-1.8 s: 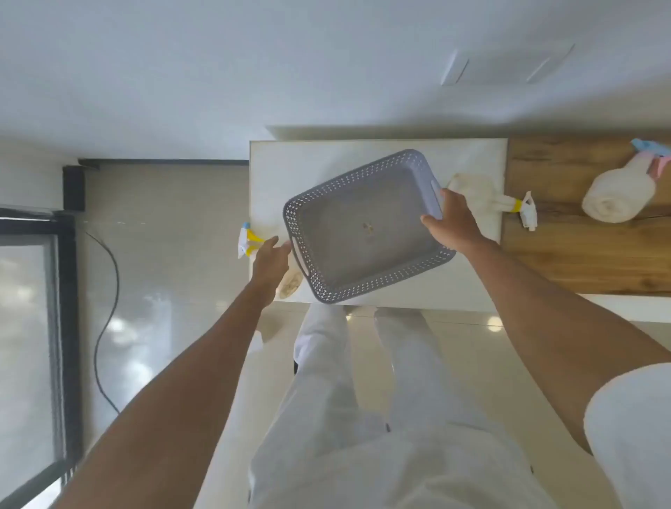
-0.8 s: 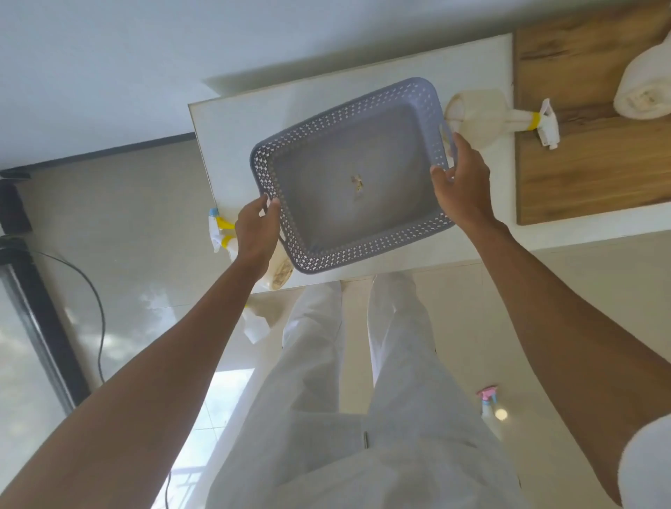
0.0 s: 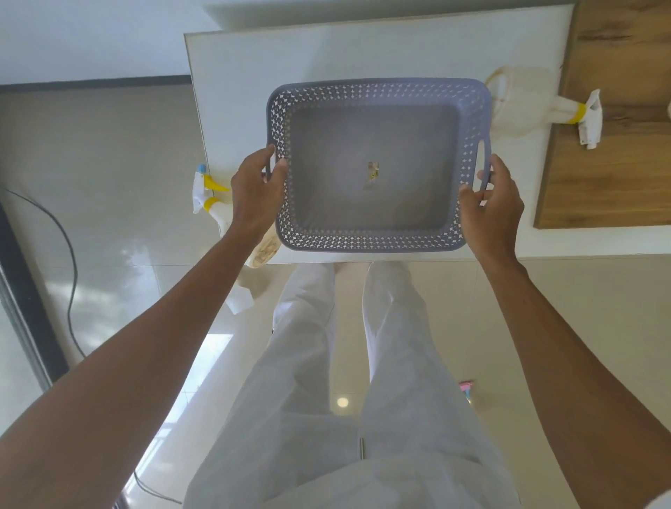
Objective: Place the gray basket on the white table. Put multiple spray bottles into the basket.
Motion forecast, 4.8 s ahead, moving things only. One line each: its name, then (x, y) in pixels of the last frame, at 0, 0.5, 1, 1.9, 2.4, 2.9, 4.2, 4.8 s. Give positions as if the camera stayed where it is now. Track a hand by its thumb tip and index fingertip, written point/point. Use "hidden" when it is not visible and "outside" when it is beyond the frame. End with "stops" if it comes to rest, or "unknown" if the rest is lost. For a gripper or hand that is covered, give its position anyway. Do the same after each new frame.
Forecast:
spray bottle with blue nozzle and yellow trigger: (236, 222) (236, 222) (236, 222) (236, 222) (164, 171) (294, 129) (310, 128) (310, 128)
spray bottle with white nozzle and yellow collar: (535, 103) (535, 103) (535, 103) (535, 103) (535, 103) (535, 103) (535, 103) (552, 108)
left hand: (280, 159)/(272, 145) (275, 160)/(273, 144) (272, 172)/(266, 159) (233, 206)/(237, 219) (199, 153)/(167, 166) (319, 150)/(280, 131) (228, 48)/(216, 50) (567, 121)/(540, 65)
right hand: (468, 184)/(494, 156) (472, 184)/(495, 154) (485, 167)/(475, 168) (407, 188)/(405, 174) (202, 149)/(216, 125) (287, 115)/(301, 108) (409, 171)/(415, 149) (595, 187)/(595, 172)

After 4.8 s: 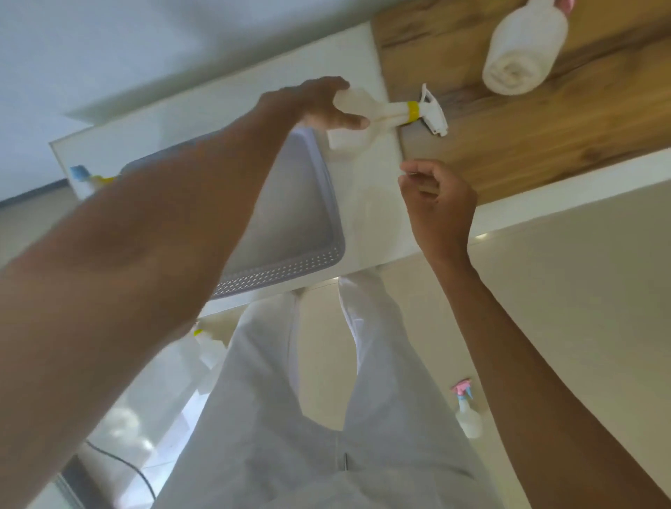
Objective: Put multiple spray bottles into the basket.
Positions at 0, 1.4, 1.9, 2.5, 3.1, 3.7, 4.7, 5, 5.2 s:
spray bottle with white nozzle and yellow collar: (369, 115) (210, 187) (219, 188) (221, 174) stops
spray bottle with blue head and pink trigger: (529, 58) (529, 58) (529, 58) (529, 58) (529, 58) (501, 40) (315, 160) (292, 166) (304, 160)
left hand: (372, 126)/(346, 82) (223, 215)/(186, 204) (225, 213)/(198, 201) (229, 202)/(201, 191) (319, 233)/(323, 225) (563, 2)/(513, 21) (327, 189)/(261, 181) (286, 202)/(243, 192) (292, 194)/(261, 187)
right hand: (409, 180)/(404, 167) (192, 203)/(203, 177) (200, 204)/(211, 182) (208, 188)/(213, 163) (377, 162)/(390, 133) (624, 116)/(643, 94) (276, 113)/(303, 90) (249, 177)/(258, 149) (262, 175)/(266, 150)

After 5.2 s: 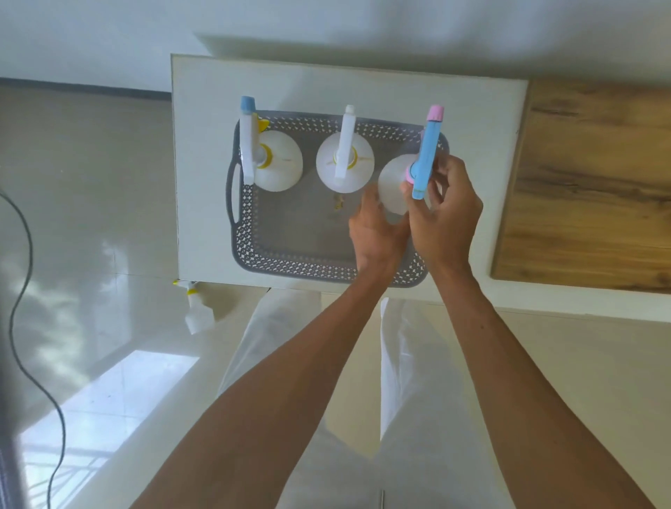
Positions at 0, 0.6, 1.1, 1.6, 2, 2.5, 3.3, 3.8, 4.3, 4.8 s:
spray bottle with yellow nozzle: (198, 312) (198, 312) (198, 312) (198, 312) (198, 312) (198, 312) (133, 309) (181, 337) (274, 234) (277, 233)
left hand: (410, 207)/(378, 187) (401, 203)/(374, 183) (374, 213)/(355, 200) (221, 321)/(216, 314) (158, 374)/(159, 370) (170, 330)/(163, 333) (137, 330)/(131, 320) (185, 389)/(157, 319) (282, 264)/(242, 226) (279, 259)/(246, 228)
right hand: (406, 180)/(423, 159) (403, 180)/(428, 159) (410, 204)/(439, 171) (353, 287)/(353, 260) (197, 357)/(186, 342) (129, 348)/(122, 341) (103, 341)/(98, 330) (104, 351)/(93, 334) (243, 262)/(249, 243) (253, 255)/(268, 237)

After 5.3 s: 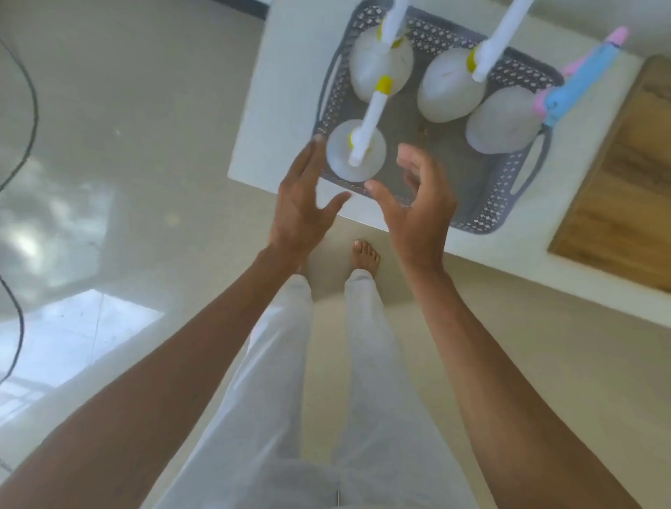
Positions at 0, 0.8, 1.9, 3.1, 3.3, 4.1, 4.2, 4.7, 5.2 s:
spray bottle with pink head and blue trigger: (397, 434) (397, 434) (397, 434) (420, 486) outside (464, 264) (451, 220) (433, 162) (421, 163)
left hand: (344, 195)/(313, 148) (424, 403)/(453, 386) (417, 498)/(422, 486) (417, 476)/(441, 457) outside/(457, 493) (455, 308)/(438, 224) (442, 261)/(421, 190) (422, 194)/(400, 145) (413, 191)/(396, 157)
right hand: (376, 186)/(405, 160) (419, 468)/(428, 472) (397, 493)/(403, 490) (433, 501)/(445, 502) outside (479, 293)/(522, 280) (466, 237)/(498, 213) (441, 169)/(453, 147) (426, 169)/(437, 151)

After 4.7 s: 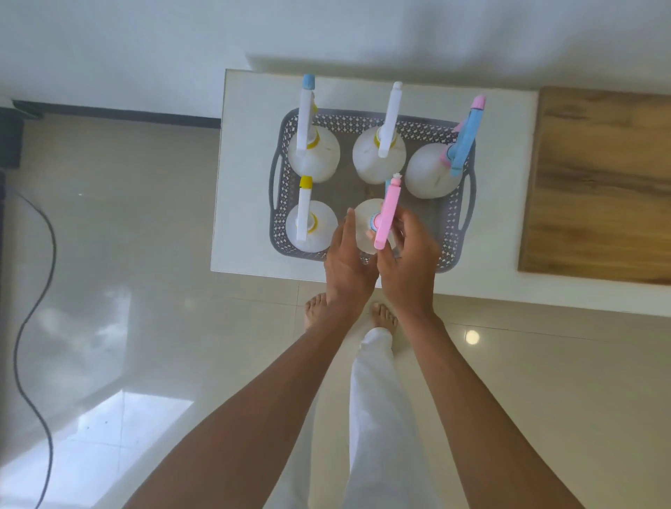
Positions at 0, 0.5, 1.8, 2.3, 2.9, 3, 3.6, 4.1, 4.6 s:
spray bottle with pink head and blue trigger: (377, 222) (370, 224) hidden hidden hidden hidden (368, 232) stops
spray bottle with green collar and trigger: hidden hidden outside outside outside outside outside (448, 351) (437, 246)
left hand: (376, 251)/(347, 214) (369, 250)/(348, 224) outside outside outside outside outside (456, 393)/(402, 329) (428, 262)/(404, 232)
right hand: (380, 231)/(385, 211) (370, 231)/(376, 215) outside (240, 475)/(235, 459) (253, 470)/(244, 469) (250, 500)/(240, 501) outside (461, 384)/(482, 359) (445, 250)/(459, 231)

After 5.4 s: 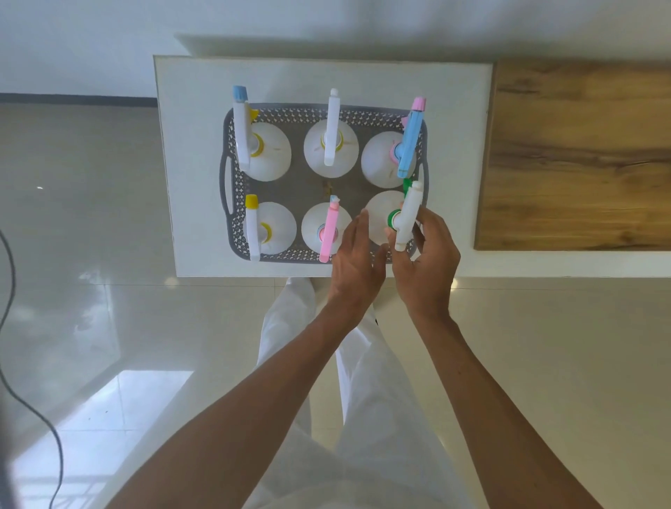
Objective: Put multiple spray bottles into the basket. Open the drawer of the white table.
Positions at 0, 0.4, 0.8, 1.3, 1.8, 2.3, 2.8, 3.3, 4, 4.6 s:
white table drawer: (320, 275) (320, 275) (320, 275) (320, 275) (320, 275) (320, 275) (320, 275) (326, 269) (331, 277) (335, 284)
left hand: (386, 248)/(365, 220) (387, 249)/(364, 220) (384, 253)/(363, 223) (234, 302)/(235, 285) (189, 296)/(192, 275) (185, 297)/(189, 265) (184, 291)/(186, 267) (182, 286)/(182, 265) (196, 302)/(188, 285) (300, 352)/(290, 317)
right hand: (391, 230)/(411, 210) (385, 228)/(403, 213) (382, 234)/(405, 216) (395, 289)/(431, 263) (326, 313)/(344, 290) (321, 325)/(340, 287) (323, 317)/(341, 280) (327, 321)/(342, 281) (323, 328)/(337, 285) (333, 355)/(344, 318)

